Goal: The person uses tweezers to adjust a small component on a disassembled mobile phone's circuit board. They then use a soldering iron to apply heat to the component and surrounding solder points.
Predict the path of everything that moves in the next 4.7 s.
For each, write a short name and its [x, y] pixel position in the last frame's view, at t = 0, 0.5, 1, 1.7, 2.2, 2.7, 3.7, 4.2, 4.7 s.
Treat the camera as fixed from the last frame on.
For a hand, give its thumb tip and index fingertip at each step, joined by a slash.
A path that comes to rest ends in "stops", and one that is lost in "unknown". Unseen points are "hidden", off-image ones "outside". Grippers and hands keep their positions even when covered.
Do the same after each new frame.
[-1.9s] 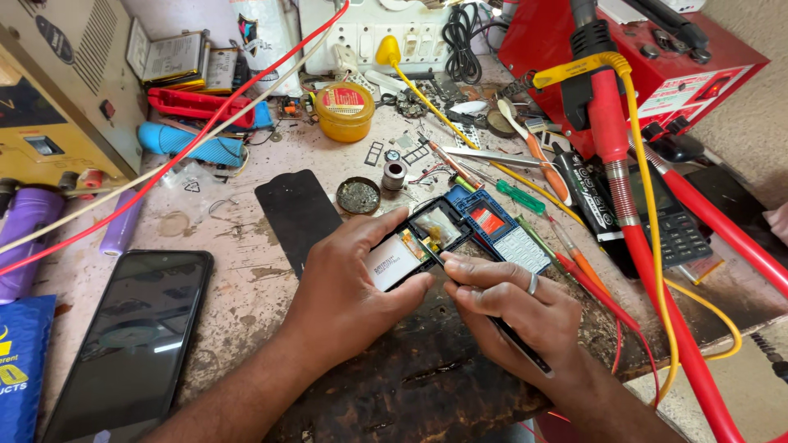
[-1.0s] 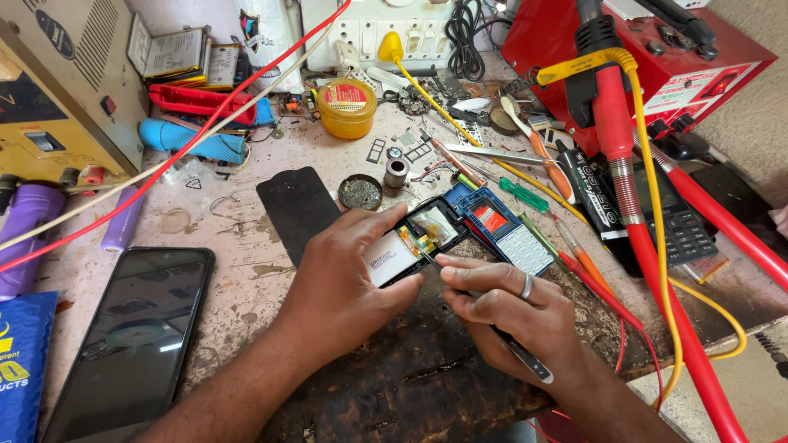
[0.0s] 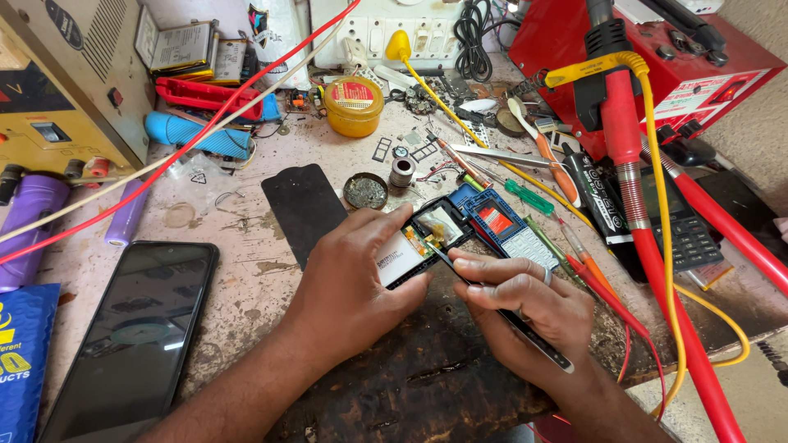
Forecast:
metal tweezers: [501, 309] [500, 301] [485, 315] [512, 301] [510, 301] [520, 294] [506, 297] [499, 294] [489, 297]
left hand: [420, 278]/[405, 201] [417, 281]/[404, 201] [416, 277]/[403, 200] [418, 277]/[405, 198] [426, 277]/[404, 202] [418, 274]/[399, 198] [417, 279]/[401, 196] [420, 283]/[404, 201] [424, 280]/[393, 174]
right hand: [458, 292]/[473, 294] [470, 288]/[479, 297] [457, 298]/[469, 309] [470, 288]/[496, 285] [466, 290]/[493, 280] [480, 271]/[513, 277] [466, 277]/[491, 276] [464, 274]/[484, 273] [454, 278]/[472, 273]

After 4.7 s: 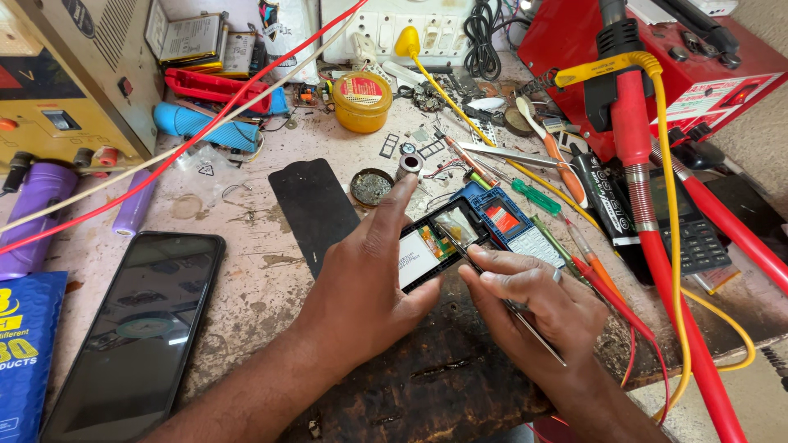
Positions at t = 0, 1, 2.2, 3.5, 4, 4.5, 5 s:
metal tweezers: [504, 297] [497, 315] [516, 294] [515, 291] [522, 300] [515, 294] [514, 297]
left hand: [437, 277]/[409, 170] [432, 274]/[397, 167] [436, 274]/[400, 166] [436, 276]/[400, 167] [435, 272]/[391, 165] [433, 275]/[390, 169] [435, 279]/[395, 171]
right hand: [467, 276]/[487, 271] [459, 291]/[478, 298] [478, 284]/[504, 283] [477, 281]/[501, 277] [481, 289]/[509, 286] [477, 285]/[505, 282] [475, 282]/[498, 283]

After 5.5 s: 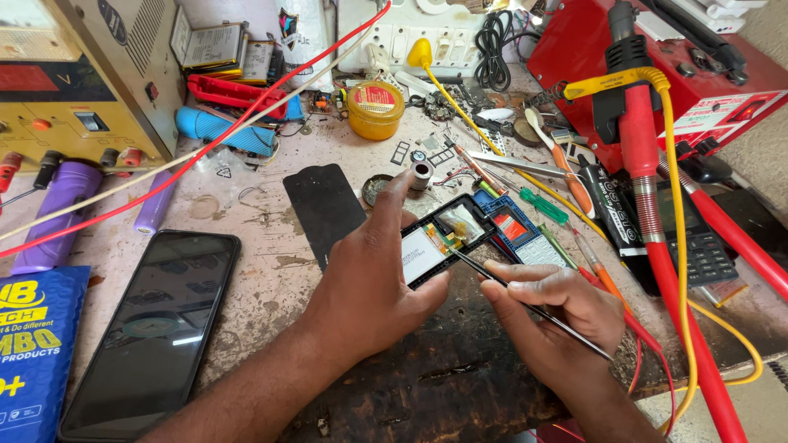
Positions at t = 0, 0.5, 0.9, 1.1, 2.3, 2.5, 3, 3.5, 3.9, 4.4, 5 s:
opened black phone with white battery: [441, 241] [444, 245] [443, 247] [449, 244] [451, 250] [451, 250] [453, 258] [448, 256] [447, 254] [444, 252] [438, 250]
metal tweezers: [531, 304] [527, 300] [522, 300] [529, 290] [566, 272] [577, 264] [550, 251] [545, 256] [546, 249] [543, 250] [536, 247]
left hand: [445, 277]/[407, 172] [448, 280]/[412, 172] [444, 278]/[410, 173] [451, 282]/[415, 174] [450, 288]/[421, 186] [443, 289]/[423, 184] [432, 292]/[430, 185] [437, 291]/[424, 183] [438, 291]/[421, 181] [436, 289]/[416, 178] [435, 288]/[412, 178]
right hand: [490, 293]/[515, 291] [488, 289]/[512, 286] [485, 290]/[503, 288] [494, 281]/[518, 277] [545, 274]/[553, 250] [546, 262]/[551, 234] [525, 258]/[537, 242] [516, 265]/[524, 250] [516, 257]/[527, 242] [515, 259]/[524, 242] [513, 255]/[518, 242]

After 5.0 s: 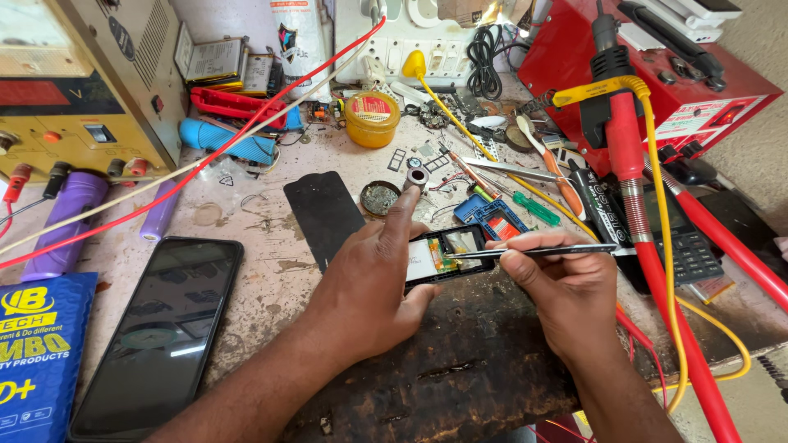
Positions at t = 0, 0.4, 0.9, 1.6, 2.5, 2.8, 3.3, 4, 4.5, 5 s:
opened black phone with white battery: [436, 256] [435, 258] [434, 260] [436, 256] [431, 280] stops
metal tweezers: [531, 252] [534, 258] [531, 255] [541, 246] [465, 199] [466, 201] [488, 198] [508, 188] [518, 194] [519, 186]
small round tin of solder scraps: [380, 198] [380, 198] [380, 198] [380, 198] [380, 198] [392, 198] [388, 182] [412, 183] [408, 181] [416, 180]
left hand: [433, 292]/[410, 186] [431, 292]/[412, 185] [429, 293]/[415, 187] [431, 293]/[410, 187] [391, 234]/[356, 186] [405, 221]/[374, 161] [413, 202]/[370, 143] [434, 210]/[389, 150] [433, 203]/[378, 151] [440, 202]/[388, 153]
right hand: [509, 260]/[513, 248] [503, 264]/[508, 252] [505, 261]/[510, 249] [517, 251]/[521, 240] [444, 203]/[445, 191] [443, 205]/[445, 194] [464, 201]/[468, 189] [501, 174]/[501, 184] [496, 183]/[498, 190] [522, 168]/[513, 185]

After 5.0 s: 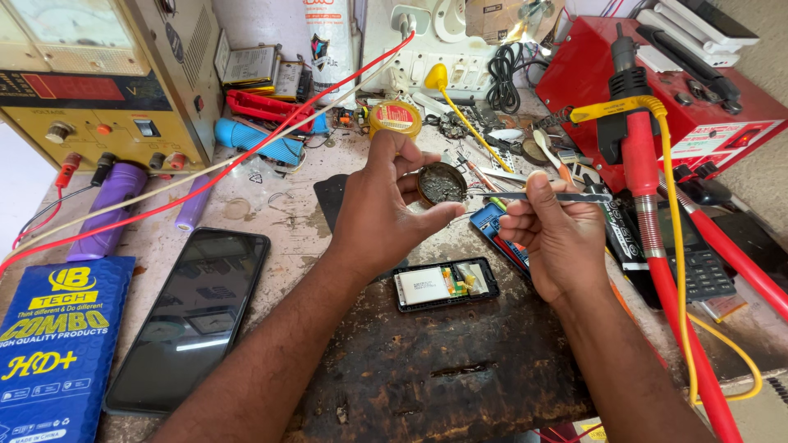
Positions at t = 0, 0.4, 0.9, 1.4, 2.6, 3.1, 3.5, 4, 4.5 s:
metal tweezers: [539, 196] [540, 195] [534, 196] [457, 205] [456, 232] stops
small round tin of solder scraps: [442, 185] [438, 176] [404, 203] [407, 204] [407, 204] [395, 203] [394, 200] [393, 199] [400, 210]
yellow soldering iron: [593, 110] [593, 110] [593, 110] [593, 110] [649, 84] [500, 160] [509, 165] [515, 174] [570, 160]
left hand: [462, 207]/[413, 158] [454, 198]/[405, 153] [406, 222]/[392, 189] [401, 180]/[397, 152] [383, 213]/[361, 149] [402, 228]/[353, 152] [401, 225]/[360, 148] [398, 222]/[367, 145] [404, 174]/[388, 152]
right hand: [542, 179]/[532, 195] [539, 180]/[533, 191] [503, 184]/[521, 182] [440, 225]/[470, 216] [634, 84]/[648, 88] [491, 152]/[489, 151] [503, 154]/[500, 158] [513, 163]/[507, 164] [596, 140]/[584, 145]

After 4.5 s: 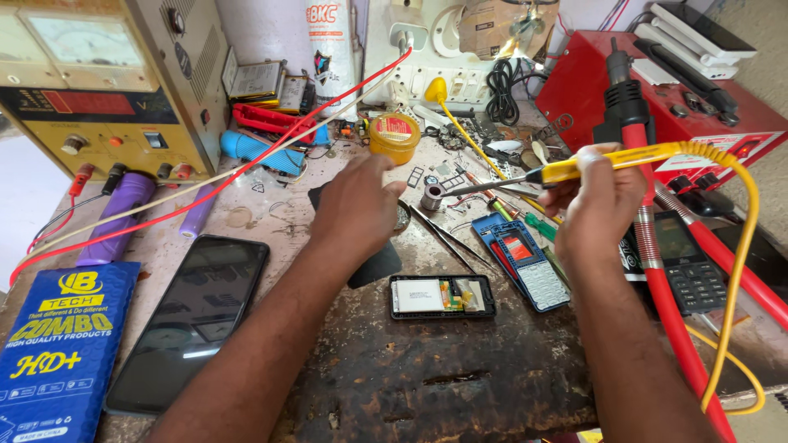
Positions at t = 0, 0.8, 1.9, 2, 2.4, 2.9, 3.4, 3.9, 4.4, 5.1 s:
yellow soldering iron: [564, 170] [601, 162] [562, 175] [561, 176] [560, 178] [559, 178] [561, 178] [587, 167] [599, 163] [572, 300]
small spool of solder wire: [432, 197] [426, 190] [406, 211] [406, 212] [405, 213] [406, 214] [406, 214] [424, 178] [429, 183] [429, 183]
left hand: [403, 183]/[388, 161] [418, 175]/[432, 182] [429, 209]/[426, 216] [431, 210]/[426, 216] [431, 209]/[426, 216] [430, 212]/[426, 219] [432, 210]/[426, 217] [418, 185]/[425, 171] [452, 314]/[432, 258] [434, 324]/[412, 269]
right hand: [590, 150]/[578, 155] [625, 142]/[601, 166] [587, 158]/[565, 166] [586, 159]/[564, 167] [583, 161]/[562, 167] [585, 160]/[563, 168] [584, 162]/[564, 169] [615, 149]/[597, 158] [633, 142]/[612, 151] [556, 298]/[572, 275]

